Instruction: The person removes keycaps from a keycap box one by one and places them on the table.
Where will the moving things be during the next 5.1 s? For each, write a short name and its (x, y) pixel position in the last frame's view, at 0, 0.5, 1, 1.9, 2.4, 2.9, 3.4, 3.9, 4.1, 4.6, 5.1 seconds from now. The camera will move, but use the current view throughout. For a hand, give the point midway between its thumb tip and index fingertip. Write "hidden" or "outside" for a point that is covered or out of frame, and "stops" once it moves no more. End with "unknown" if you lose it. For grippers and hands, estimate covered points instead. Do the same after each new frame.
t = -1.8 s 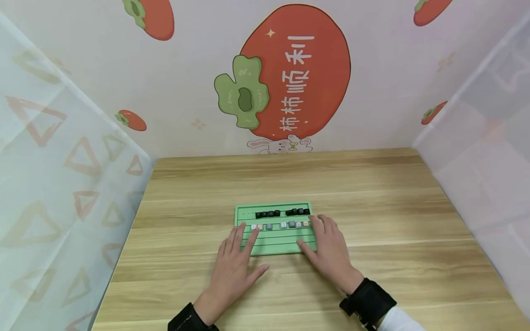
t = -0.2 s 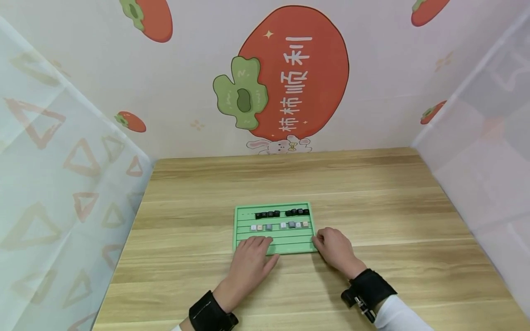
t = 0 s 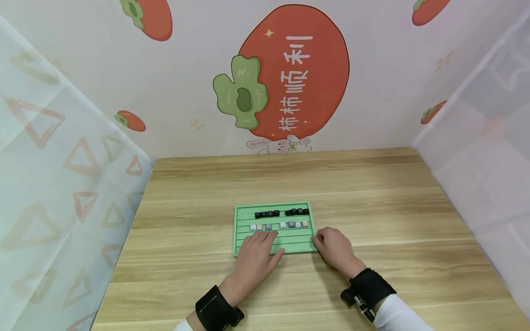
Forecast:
left hand: (277, 243) (281, 237) (287, 233) (298, 227) (302, 226) (304, 222) (302, 224) (302, 223) (302, 223) (301, 231) (299, 236)

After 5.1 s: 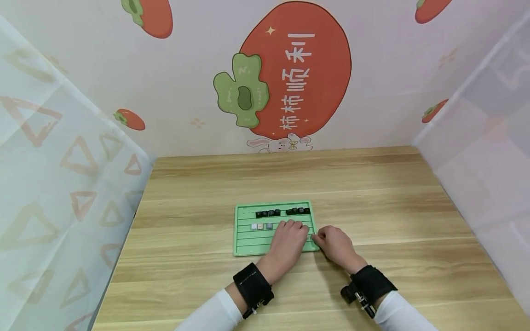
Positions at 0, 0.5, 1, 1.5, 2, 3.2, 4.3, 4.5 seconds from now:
left hand: (301, 236) (307, 243) (309, 250) (311, 257) (311, 261) (310, 264) (312, 259) (312, 257)

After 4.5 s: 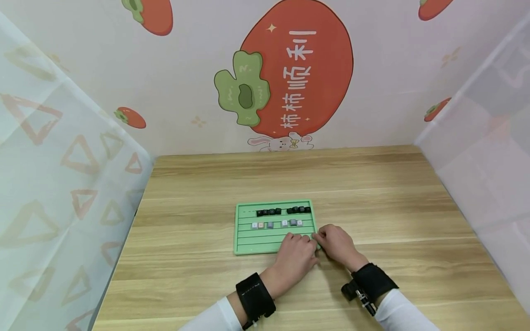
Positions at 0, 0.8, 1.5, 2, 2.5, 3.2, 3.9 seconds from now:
left hand: (313, 256) (306, 238) (302, 228) (300, 224) (298, 224) (296, 224) (300, 221)

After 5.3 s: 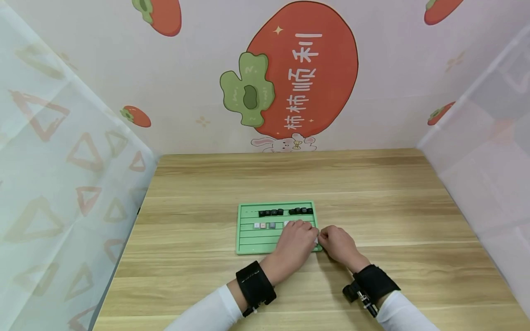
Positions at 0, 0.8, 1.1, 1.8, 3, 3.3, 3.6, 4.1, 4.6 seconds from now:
white keycap: (316, 240) (322, 259) hidden hidden hidden (316, 261) stops
left hand: (312, 240) (318, 256) (316, 259) (313, 260) (316, 261) (313, 259) (306, 261) (304, 262) (299, 268)

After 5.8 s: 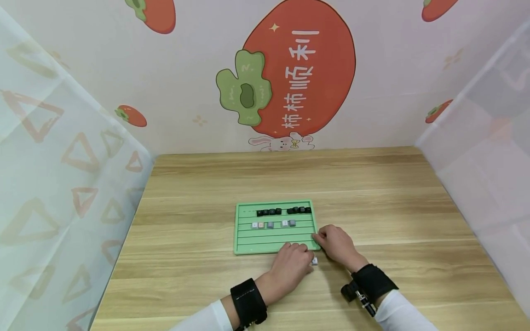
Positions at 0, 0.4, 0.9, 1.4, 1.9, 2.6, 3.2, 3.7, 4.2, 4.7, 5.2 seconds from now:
left hand: (308, 267) (306, 264) (306, 261) (307, 261) (306, 247) (298, 233) (295, 224) (292, 224) stops

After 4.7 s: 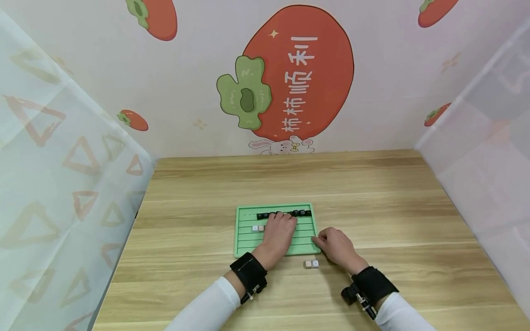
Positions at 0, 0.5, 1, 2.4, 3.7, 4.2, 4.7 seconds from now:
gray keycap: hidden hidden hidden (298, 249) (303, 263) stops
left hand: (289, 226) (289, 227) (293, 231) (295, 248) (297, 263) (297, 266) (299, 267)

